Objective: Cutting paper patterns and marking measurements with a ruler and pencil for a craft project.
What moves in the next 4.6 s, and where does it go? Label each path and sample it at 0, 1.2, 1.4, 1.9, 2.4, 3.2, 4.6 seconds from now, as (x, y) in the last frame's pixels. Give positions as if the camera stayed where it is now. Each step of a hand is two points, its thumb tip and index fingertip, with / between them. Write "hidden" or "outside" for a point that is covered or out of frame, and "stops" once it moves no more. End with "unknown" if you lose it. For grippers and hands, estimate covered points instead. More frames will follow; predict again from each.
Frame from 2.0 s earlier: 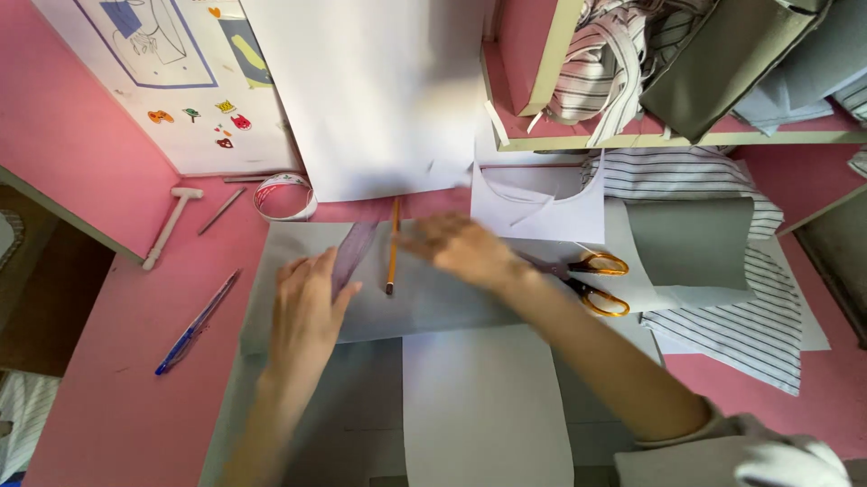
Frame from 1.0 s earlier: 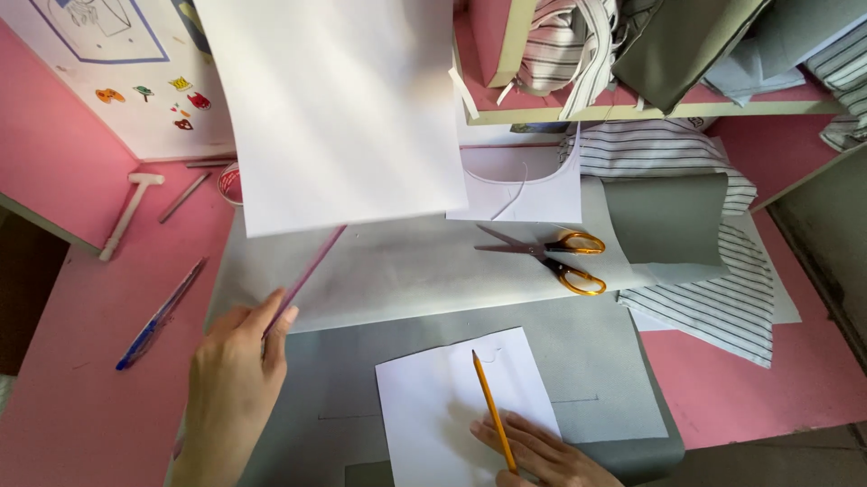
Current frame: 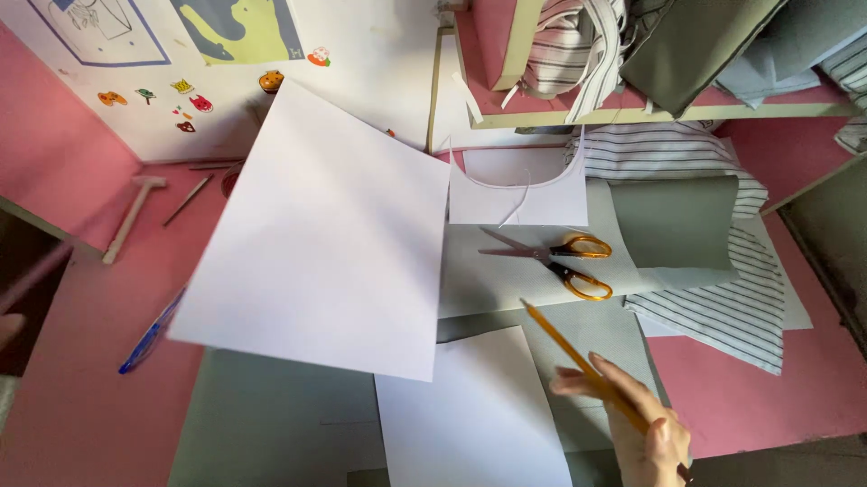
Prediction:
orange pencil: (596, 379) (569, 398) (607, 394) (626, 396) (580, 384) (561, 358) (612, 336)
translucent purple ruler: (54, 257) (359, 404) (446, 447) (489, 415) (505, 381) (502, 361) (502, 349)
white paper pattern with rounded end: (467, 419) (476, 416) (490, 416) (492, 418) (490, 422) (489, 421) (492, 428)
large white paper sheet: (322, 237) (299, 275) stops
left hand: (133, 339)/(66, 359) (348, 424)/(355, 362) (437, 470)/(425, 400) (544, 475)/(538, 439) outside/(560, 471) (532, 440)/(498, 368) (535, 437)/(495, 353)
right hand: (663, 423)/(593, 361) (546, 439)/(566, 421) (603, 453)/(592, 403) (635, 466)/(610, 422) (580, 405)/(561, 391) (557, 374)/(549, 364) (578, 365)/(592, 336)

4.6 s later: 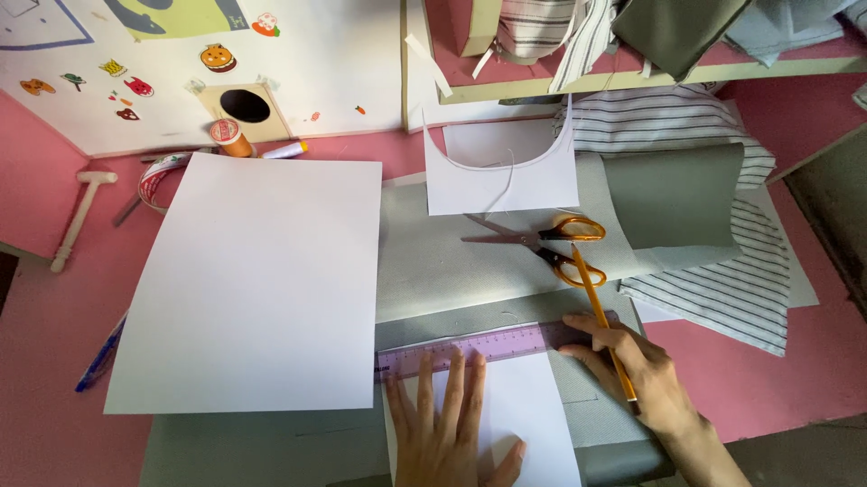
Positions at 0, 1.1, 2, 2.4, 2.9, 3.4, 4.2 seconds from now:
orange pencil: (606, 329) (636, 334) (464, 336) (458, 340) (449, 324) (539, 310) (635, 290)
left hand: (524, 442)/(477, 356) (523, 440)/(477, 357) (522, 446)/(474, 375) (523, 449)/(475, 376) (525, 448)/(471, 366) (527, 445)/(476, 362) (529, 445)/(479, 366)
right hand: (570, 361)/(584, 331) (661, 371)/(617, 351) (409, 332)/(432, 352) (397, 340)/(421, 358) (395, 334)/(435, 348) (483, 319)/(519, 339) (555, 290)/(583, 312)

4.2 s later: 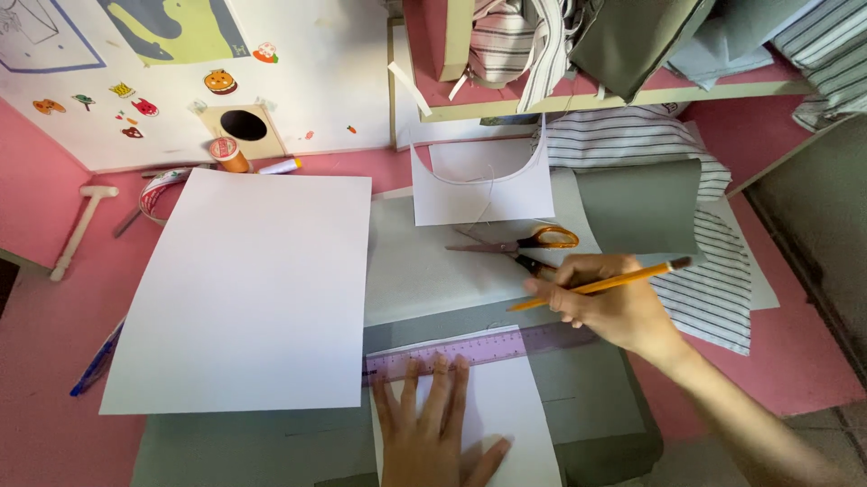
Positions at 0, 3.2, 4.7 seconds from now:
orange pencil: (600, 285) (450, 239) hidden
translucent purple ruler: (477, 350) (279, 374) (279, 374)
orange-handled scissors: (518, 249) (627, 327) (495, 316)
white paper pattern with rounded end: (463, 426) (374, 399) (313, 210)
left hand: (510, 437)/(461, 361) (216, 474)/(236, 484) (269, 286)/(268, 276)
right hand: (529, 287)/(554, 307) (592, 368)/(569, 339) (494, 353)/(455, 317)

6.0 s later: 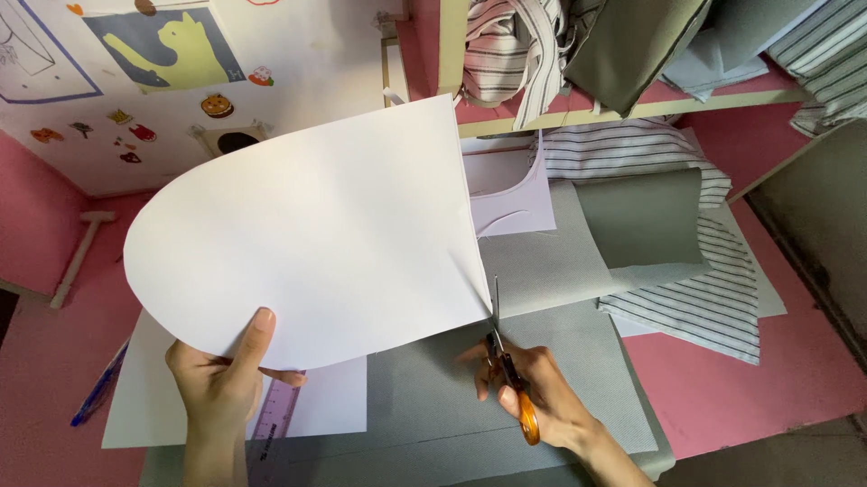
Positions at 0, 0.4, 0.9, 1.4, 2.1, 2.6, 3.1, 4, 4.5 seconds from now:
white paper pattern with rounded end: (317, 241) (316, 241) (317, 241) (310, 237) (305, 234) (305, 236) (310, 238) (345, 270) (345, 270)
left hand: (268, 320)/(268, 314) (268, 320)/(268, 315) (268, 319)/(271, 324) (265, 317)/(263, 311) (266, 316)/(263, 310) (262, 314)/(255, 300) (268, 316)/(268, 319) (299, 340)/(287, 374) (298, 340)/(285, 363)
right hand: (504, 393)/(460, 365) (503, 394)/(461, 367) (501, 391)/(463, 367) (488, 373)/(475, 379) (483, 374)/(492, 402) (491, 373)/(492, 398) (492, 389)/(495, 411) (488, 368)/(489, 400) (488, 376)/(500, 394)

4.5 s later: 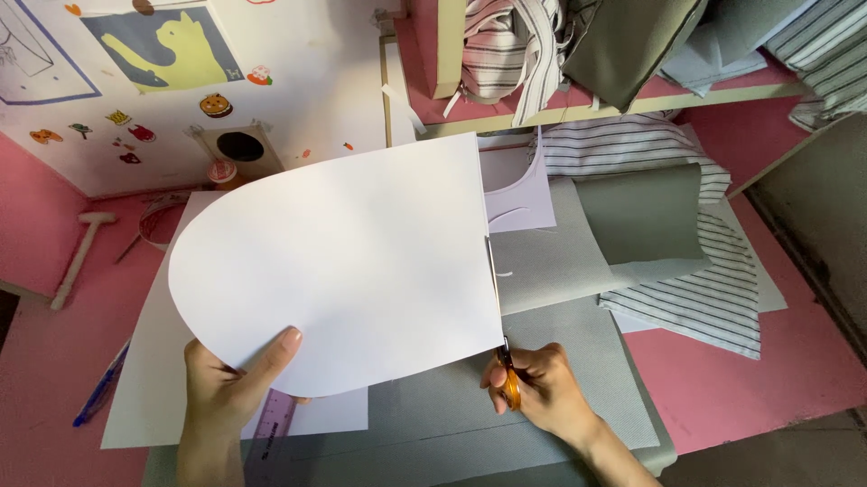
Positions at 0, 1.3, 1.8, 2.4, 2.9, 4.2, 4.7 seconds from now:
orange-handled scissors: (503, 334) (515, 347) (510, 342) (508, 334) (507, 331) (502, 326) (501, 325)
white paper pattern with rounded end: (344, 268) (365, 313) (370, 319) (366, 327) (367, 323) (362, 320) (361, 317)
left hand: (298, 338)/(285, 361) (296, 372)/(266, 311) (285, 325)/(288, 324) (294, 354)/(298, 312) (291, 354)/(284, 319) (296, 352)/(295, 318) (290, 353)/(281, 315)
right hand: (489, 374)/(500, 391) (508, 397)/(518, 415) (503, 379)/(519, 403) (496, 365)/(522, 390) (498, 360)/(521, 395) (491, 358)/(502, 403) (492, 358)/(500, 405)

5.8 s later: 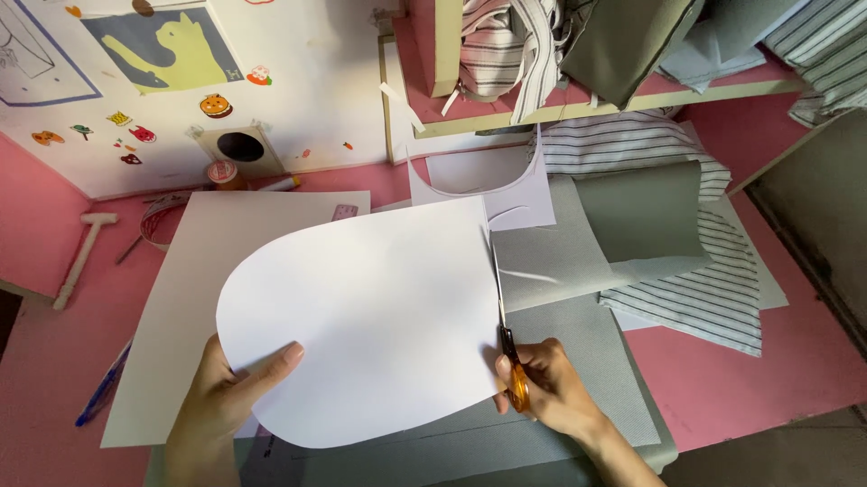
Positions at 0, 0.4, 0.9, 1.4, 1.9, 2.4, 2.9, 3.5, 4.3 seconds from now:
orange-handled scissors: (505, 327) (513, 328) (524, 327) (527, 335) (523, 325) (518, 321) (514, 317) (512, 316) (552, 307)
white paper pattern with rounded end: (364, 321) (373, 344) (391, 372) (388, 381) (397, 379) (395, 375) (392, 372) (392, 368) (315, 279)
left hand: (298, 351)/(303, 324) (302, 366)/(300, 322) (314, 394)/(318, 333) (304, 411)/(323, 354) (319, 414)/(326, 369) (322, 412)/(331, 357) (322, 413)/(328, 365) (326, 412)/(340, 356) (268, 310)/(251, 284)
right hand: (496, 361)/(502, 406) (500, 365)/(524, 401) (521, 359)/(531, 397) (526, 377)/(545, 380) (522, 361)/(536, 387) (514, 353)/(538, 390) (509, 348)/(531, 399) (505, 348)/(533, 404) (534, 325)/(498, 309)

